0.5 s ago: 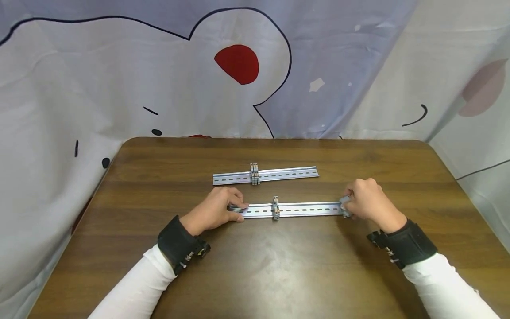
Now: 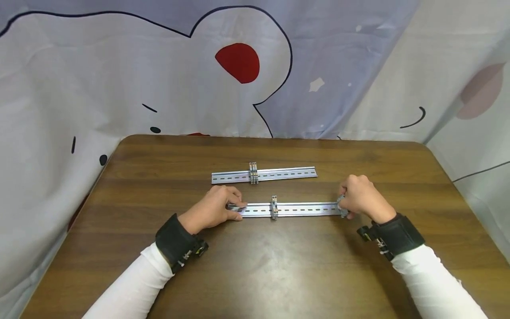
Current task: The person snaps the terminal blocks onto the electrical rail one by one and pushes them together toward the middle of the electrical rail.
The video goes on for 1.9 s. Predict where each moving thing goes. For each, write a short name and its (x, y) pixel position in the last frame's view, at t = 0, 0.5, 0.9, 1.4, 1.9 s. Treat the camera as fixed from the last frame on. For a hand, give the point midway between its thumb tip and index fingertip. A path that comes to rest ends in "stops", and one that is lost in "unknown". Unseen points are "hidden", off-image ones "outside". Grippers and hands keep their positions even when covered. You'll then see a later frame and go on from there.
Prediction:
gray terminal block: (342, 207) (341, 208) (340, 207) (309, 207) (280, 209)
right hand: (342, 201) (333, 202) (337, 201) (307, 203) (278, 203)

